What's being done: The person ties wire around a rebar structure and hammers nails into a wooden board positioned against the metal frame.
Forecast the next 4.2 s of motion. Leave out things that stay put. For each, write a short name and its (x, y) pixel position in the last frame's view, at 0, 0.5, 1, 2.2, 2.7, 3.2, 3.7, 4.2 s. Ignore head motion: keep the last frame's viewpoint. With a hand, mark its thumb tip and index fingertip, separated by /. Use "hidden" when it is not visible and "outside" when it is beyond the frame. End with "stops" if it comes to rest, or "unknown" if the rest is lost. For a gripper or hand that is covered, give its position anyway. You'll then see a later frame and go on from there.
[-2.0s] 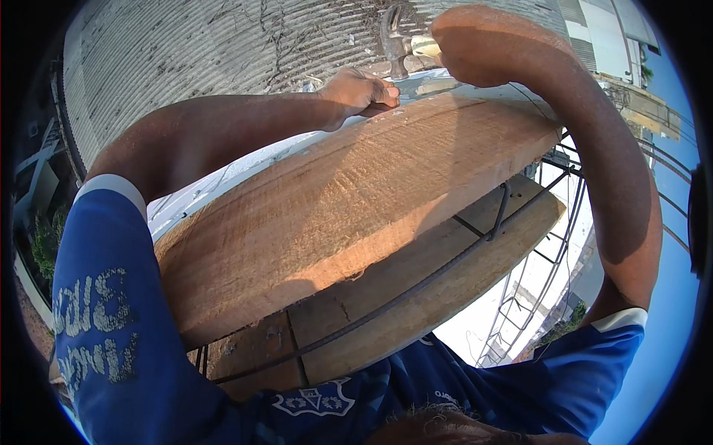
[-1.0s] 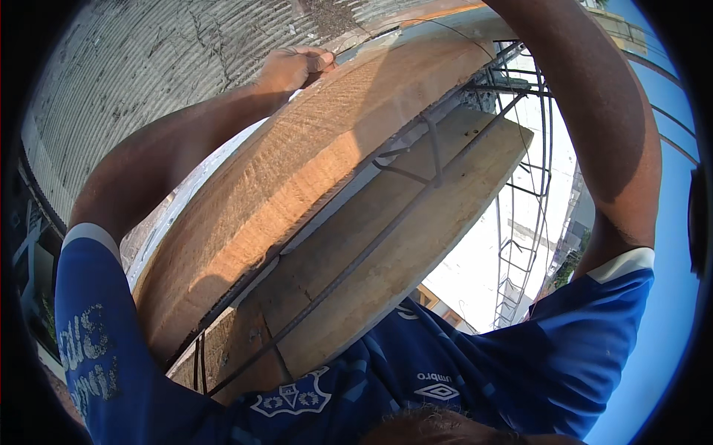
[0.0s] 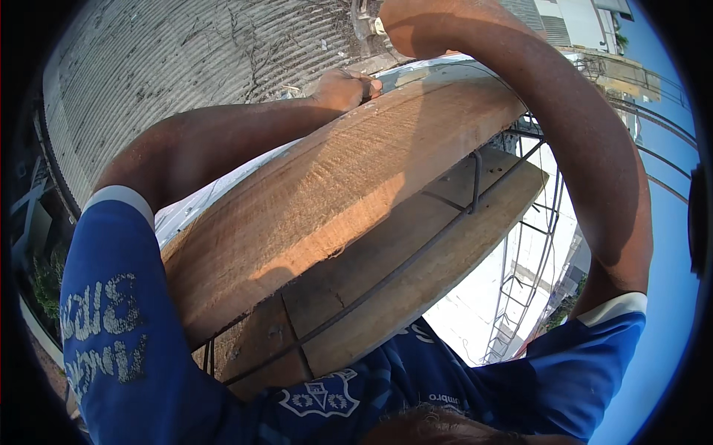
claw hammer with pale handle: (375, 24) (378, 29) (382, 44) (382, 50) (379, 21) (377, 23) hidden (578, 330)
thin tie wire: (479, 69) (461, 67) hidden hidden (453, 71) (472, 73) hidden hidden
left hand: (380, 85)/(376, 93) (380, 85)/(373, 94) (383, 91)/(373, 93) (379, 104)/(373, 99) (376, 109)/(376, 99) (371, 116)/(375, 100) (388, 92)/(399, 74) (404, 61)/(416, 62)
right hand: (409, 47)/(415, 40) (411, 47)/(417, 42) (416, 49)/(424, 44) (422, 57)/(431, 54) (418, 55)/(426, 52) (412, 37)/(419, 35) (659, 149)/(653, 99) (571, 340)/(570, 318)

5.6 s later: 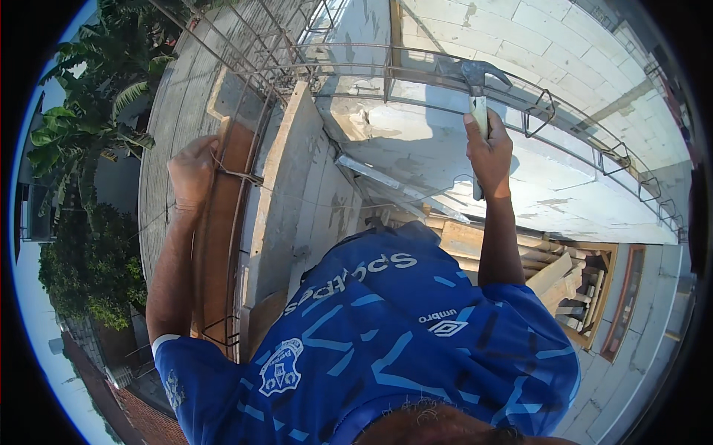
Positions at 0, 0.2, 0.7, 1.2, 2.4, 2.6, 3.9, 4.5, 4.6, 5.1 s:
claw hammer with pale handle: (479, 111) (475, 118) (467, 124) (464, 109) (440, 106) (446, 101) stops
thin tie wire: (329, 206) (335, 226) (354, 177) (346, 213) (300, 121) (304, 132) (320, 221) (346, 126) (331, 160) (363, 150)
left hand: (211, 144)/(211, 138) (212, 144)/(212, 138) (213, 146)/(214, 140) (212, 144)/(210, 139) (223, 142)/(220, 134) (222, 141)/(219, 133) (210, 147)/(211, 126) (238, 87)/(244, 70) (265, 82)/(272, 69) (275, 81)/(277, 78)
right hand: (467, 117)/(472, 112) (466, 129)/(477, 116) (465, 137)/(471, 112) (467, 122)/(463, 98) (447, 123)/(448, 115) (404, 168)/(403, 165) (261, 103)/(288, 101) (322, 50)/(333, 41) (324, 50)/(335, 40) (333, 46)/(345, 40)

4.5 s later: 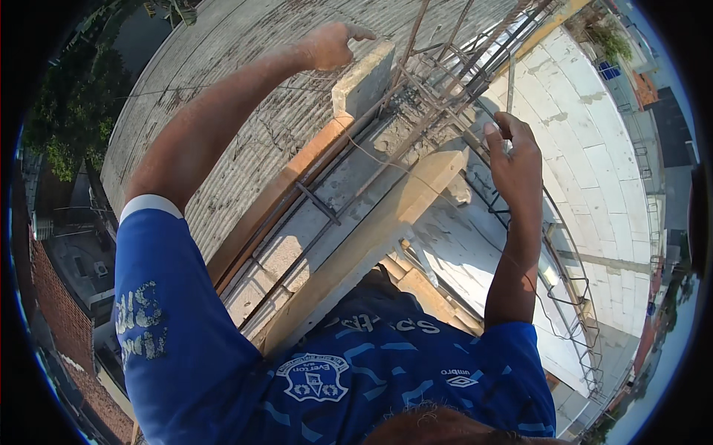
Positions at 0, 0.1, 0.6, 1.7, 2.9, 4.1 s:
thin tie wire: (429, 186) (395, 209) (433, 226) (453, 227) (443, 65) (478, 145)
left hand: (351, 55)/(370, 40) (385, 75)/(399, 65) (390, 78)/(392, 75) (372, 102)/(362, 98) (337, 140)/(340, 144) (355, 95)/(362, 79)
right hand: (491, 124)/(498, 117) (492, 126)/(499, 117) (501, 130)/(506, 126) (542, 66)/(537, 56) (372, 54)/(369, 77) (389, 102)/(395, 96)

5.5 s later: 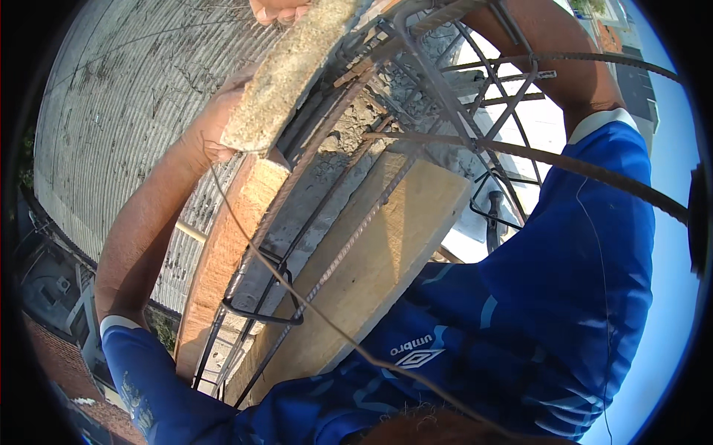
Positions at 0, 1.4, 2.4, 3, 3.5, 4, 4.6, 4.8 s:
thin tie wire: (351, 343) (363, 285) (426, 142) (392, 42) (380, 37) (381, 31) (386, 27) (388, 27)
left hand: (256, 91)/(303, 66) (324, 37)/(329, 22) (280, 74)/(278, 81) (239, 140)/(240, 146) (234, 146)/(238, 148) (244, 152)/(245, 154) (251, 155)/(252, 161) (254, 157)/(254, 163)
right hand: (495, 82)/(505, 77) (280, 29)/(281, 12) (305, 65)/(297, 49) (314, 55)/(310, 51) (316, 57)/(308, 53) (316, 57)/(308, 52) (309, 56)/(307, 55) (309, 57)/(307, 54)

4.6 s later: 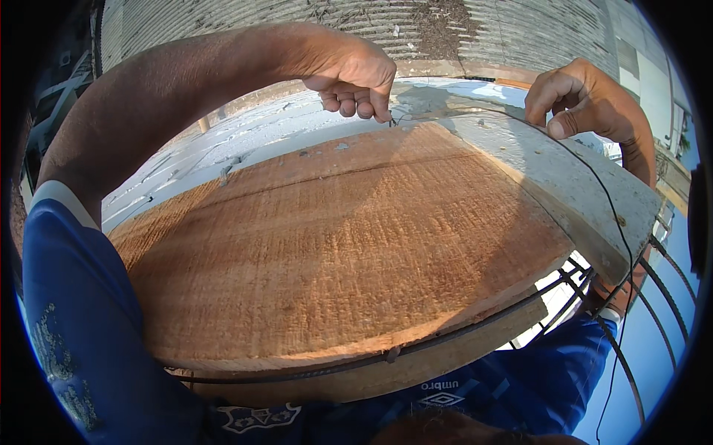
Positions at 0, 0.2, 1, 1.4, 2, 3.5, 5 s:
thin tie wire: (602, 187) (601, 187) (609, 186) (607, 187) (552, 208) (602, 189) (600, 191)
left hand: (388, 116)/(373, 118) (385, 119)/(372, 121) (366, 113)/(366, 108) (388, 103)/(386, 102) (390, 96)/(387, 100) (394, 106)/(392, 100) (396, 102)/(387, 105)

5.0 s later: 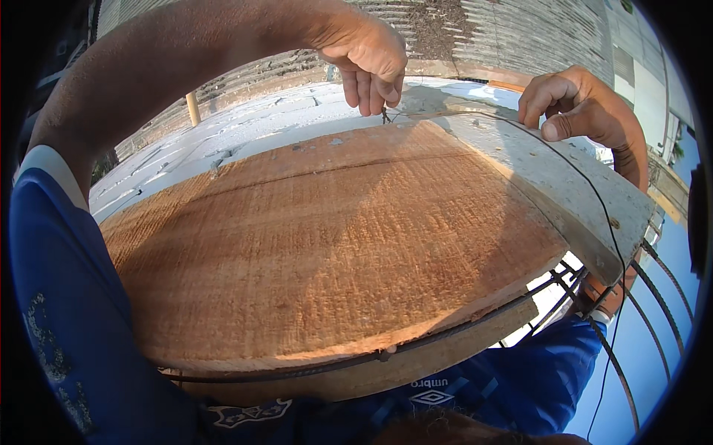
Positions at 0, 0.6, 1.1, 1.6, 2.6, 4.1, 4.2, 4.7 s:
thin tie wire: (594, 191) (588, 197) (571, 199) (538, 201) (552, 248) (464, 367) (458, 348) (447, 315)
left hand: (396, 99)/(386, 102) (384, 115)/(386, 112) (367, 98)/(373, 95) (387, 69)/(379, 54) (502, 120)/(508, 103) (502, 349)/(505, 340) (504, 347)/(506, 338) (505, 311)/(507, 302)
right hand: (552, 147)/(532, 125) (551, 146)/(529, 124) (550, 146)/(533, 119) (551, 108)/(545, 90) (610, 313)/(622, 269) (445, 382)/(446, 369) (436, 353)/(436, 341) (427, 321)/(427, 313)

